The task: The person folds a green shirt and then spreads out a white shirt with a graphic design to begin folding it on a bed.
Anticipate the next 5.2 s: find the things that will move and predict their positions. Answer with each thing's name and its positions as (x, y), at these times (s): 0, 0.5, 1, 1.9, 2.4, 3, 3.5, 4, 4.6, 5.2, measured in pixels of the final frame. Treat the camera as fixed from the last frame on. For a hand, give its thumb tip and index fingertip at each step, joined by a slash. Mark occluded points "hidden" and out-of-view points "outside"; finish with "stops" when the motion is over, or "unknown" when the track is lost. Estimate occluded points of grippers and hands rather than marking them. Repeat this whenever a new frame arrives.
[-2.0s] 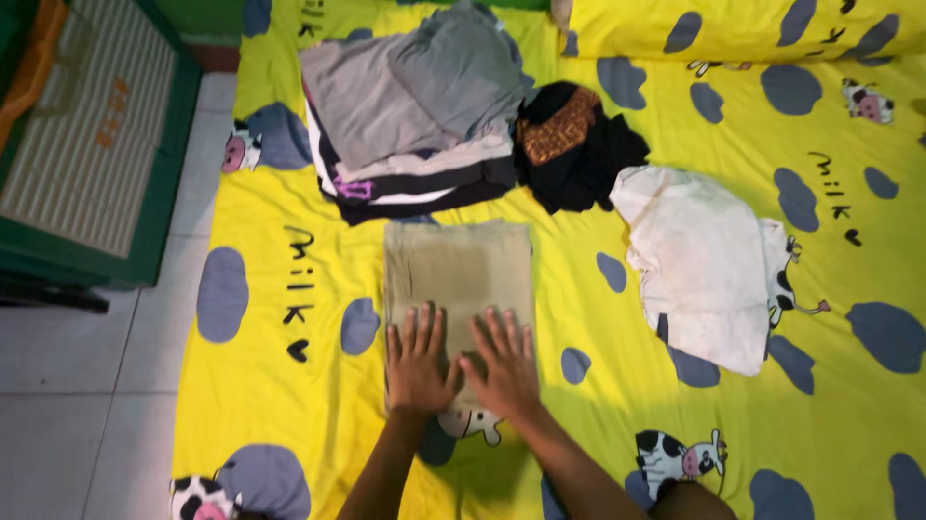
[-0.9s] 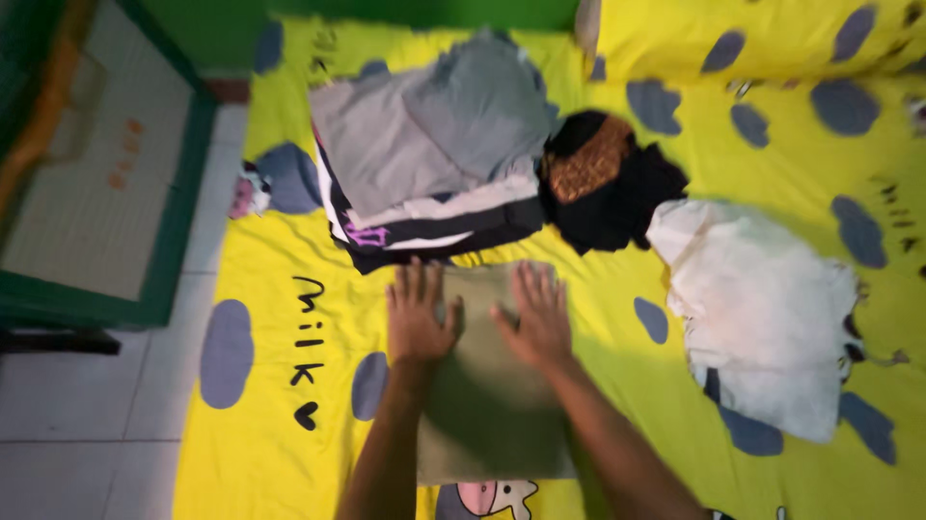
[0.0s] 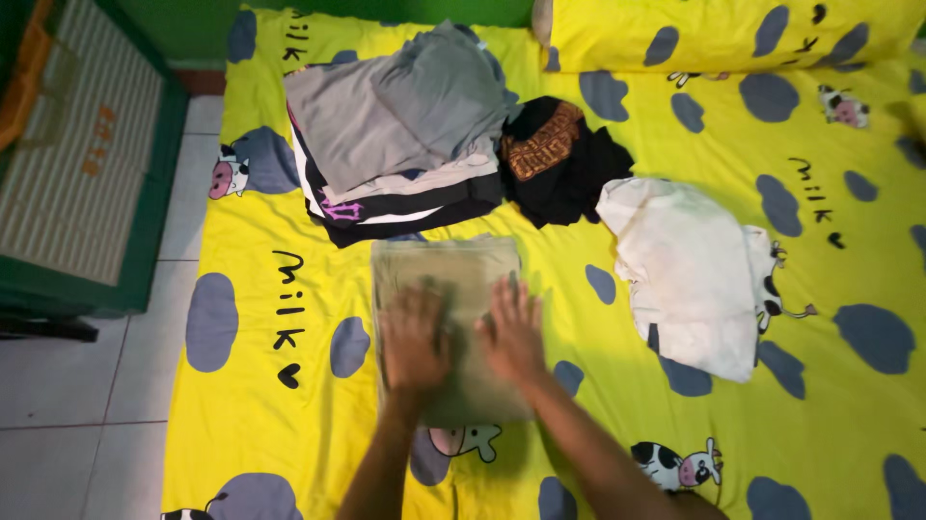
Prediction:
folded olive-green T-shirt: (451, 329) (451, 329) (453, 324) (449, 316) (451, 301) (452, 282) (450, 152) (473, 450) (473, 473) (477, 454)
left hand: (447, 331)/(439, 290) (391, 358)/(359, 327) (424, 379)/(426, 372) (445, 378)/(459, 353) (499, 339)/(503, 349) (506, 322)/(503, 339) (383, 269)/(357, 242) (418, 508)/(415, 507) (407, 397)/(379, 386) (413, 372)/(397, 377)
right hand: (476, 321)/(497, 281) (478, 363)/(507, 315) (466, 387)/(459, 364) (421, 364)/(414, 340) (413, 352)/(419, 348) (406, 305)/(406, 306) (532, 83)/(512, 96) (555, 475)/(542, 471) (540, 386)/(548, 376) (529, 361)/(524, 360)

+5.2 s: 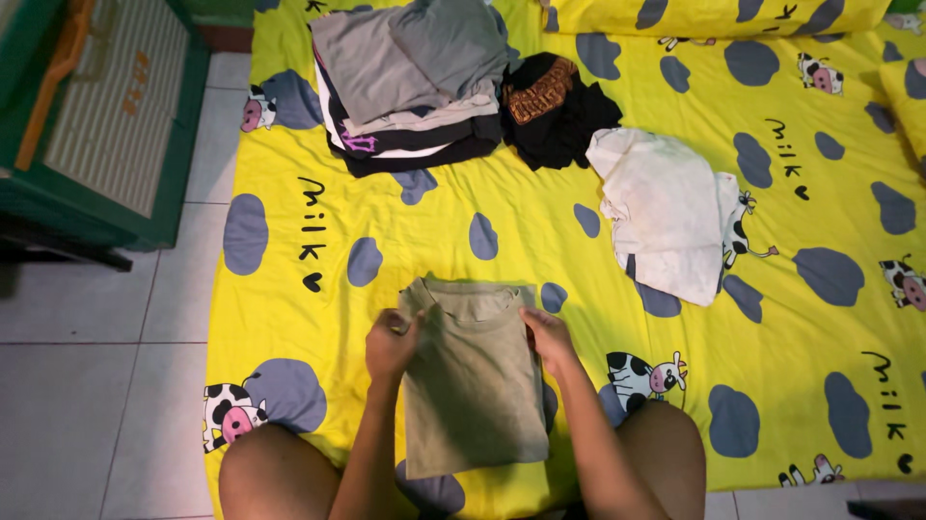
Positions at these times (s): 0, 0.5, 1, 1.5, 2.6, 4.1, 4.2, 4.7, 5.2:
left hand: (416, 311)/(401, 317) (410, 324)/(391, 327) (416, 337)/(406, 344) (415, 308)/(408, 315) (414, 313)/(411, 316) (423, 368)/(420, 374) (421, 370)/(420, 370) (416, 378)/(408, 373) (418, 388)/(415, 392)
right hand: (521, 308)/(517, 309) (527, 313)/(523, 315) (523, 325)/(524, 328) (522, 306)/(524, 310) (521, 298)/(528, 300) (522, 350)/(523, 360) (525, 350)/(524, 363) (526, 357)/(525, 368) (532, 367)/(530, 372)

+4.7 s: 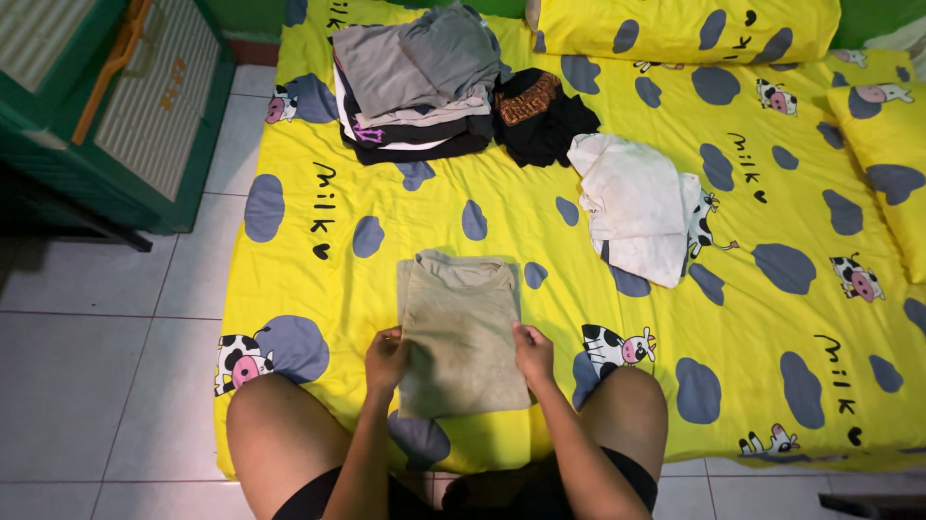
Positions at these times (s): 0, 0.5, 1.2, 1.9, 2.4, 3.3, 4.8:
left hand: (413, 332)/(406, 330) (414, 341)/(411, 349) (406, 367)/(404, 374) (409, 283)/(404, 285) (408, 296)/(404, 297) (404, 281)/(393, 278) (414, 309)/(398, 325)
right hand: (512, 317)/(511, 330) (517, 326)/(515, 333) (518, 348)/(518, 363) (519, 289)/(513, 293) (510, 285)/(510, 289) (510, 277)/(512, 282) (507, 296)/(514, 312)

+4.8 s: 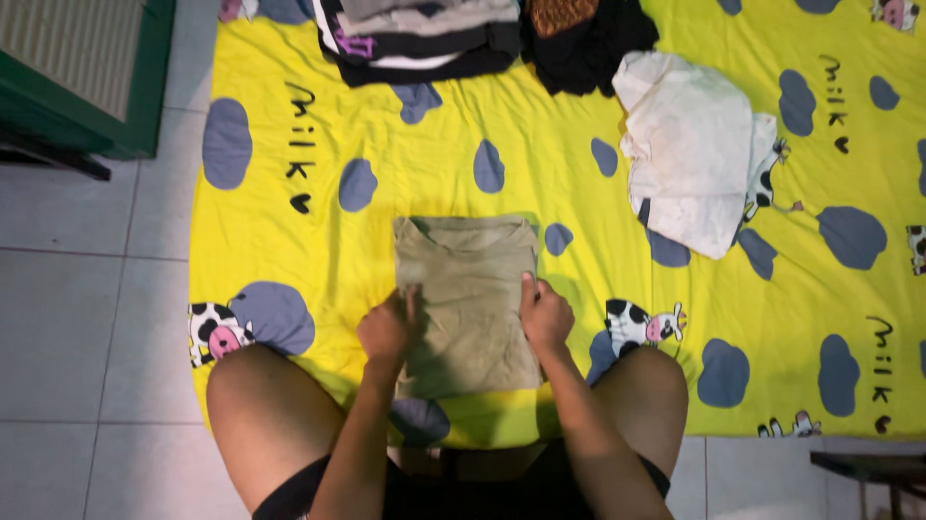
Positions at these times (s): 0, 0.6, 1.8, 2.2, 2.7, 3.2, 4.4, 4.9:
left hand: (418, 291)/(401, 306) (416, 317)/(391, 322) (418, 343)/(411, 347) (413, 343)/(417, 354) (410, 346)/(412, 358) (406, 348)/(404, 349) (410, 342)/(405, 343) (412, 350)/(405, 357)
right hand: (525, 276)/(532, 291) (531, 304)/(536, 322) (540, 328)/(537, 340) (539, 328)/(542, 344) (536, 327)/(538, 345) (532, 333)/(537, 347) (527, 338)/(544, 360) (518, 345)/(543, 361)

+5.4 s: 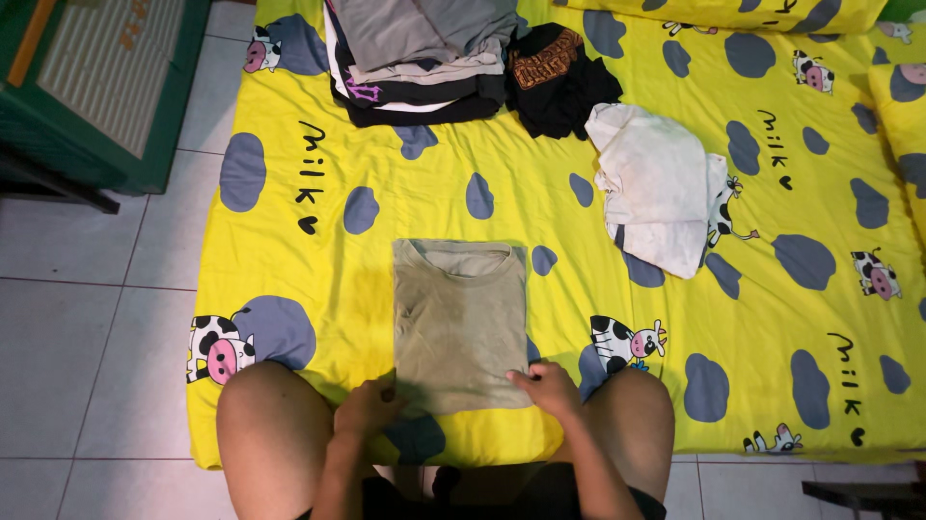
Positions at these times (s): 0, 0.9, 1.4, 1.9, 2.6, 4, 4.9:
left hand: (406, 399)/(394, 393) (403, 261)/(398, 264) (401, 255)/(399, 253) (430, 299)/(415, 261) (442, 352)/(423, 306) (440, 287)/(416, 251) (444, 300)/(413, 263)
right hand: (507, 375)/(536, 392) (518, 259)/(517, 261) (520, 250)/(524, 266) (479, 302)/(491, 278) (475, 347)/(494, 307) (478, 296)/(501, 260) (467, 294)/(490, 258)

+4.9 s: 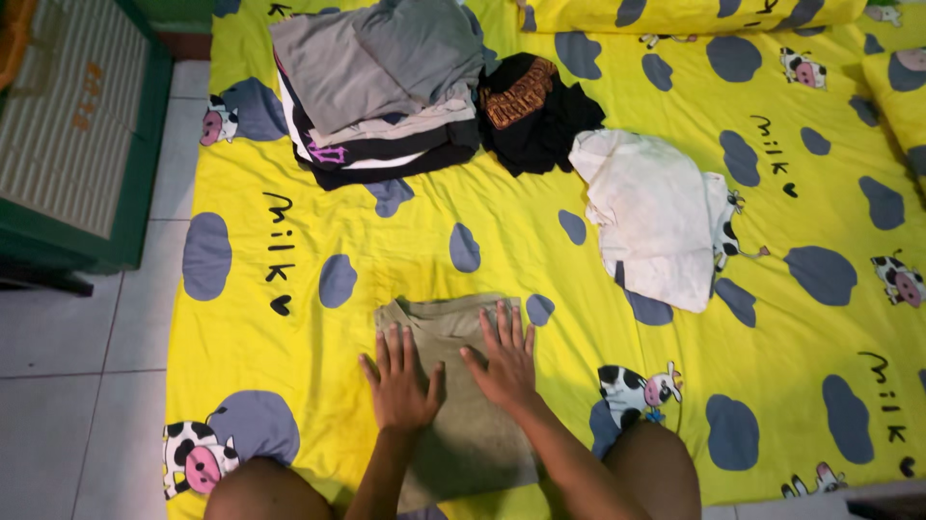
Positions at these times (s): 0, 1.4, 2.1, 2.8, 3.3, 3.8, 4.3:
left hand: (439, 365)/(402, 327) (394, 349)/(379, 328) (384, 361)/(379, 363) (398, 374)/(388, 363) (402, 379)/(387, 379) (399, 390)/(390, 393) (405, 418)/(388, 418)
right hand: (464, 352)/(484, 309) (494, 319)/(511, 312) (518, 316)/(519, 318) (504, 344)/(519, 352) (514, 347)/(521, 353) (508, 366)/(526, 381) (517, 395)/(530, 404)

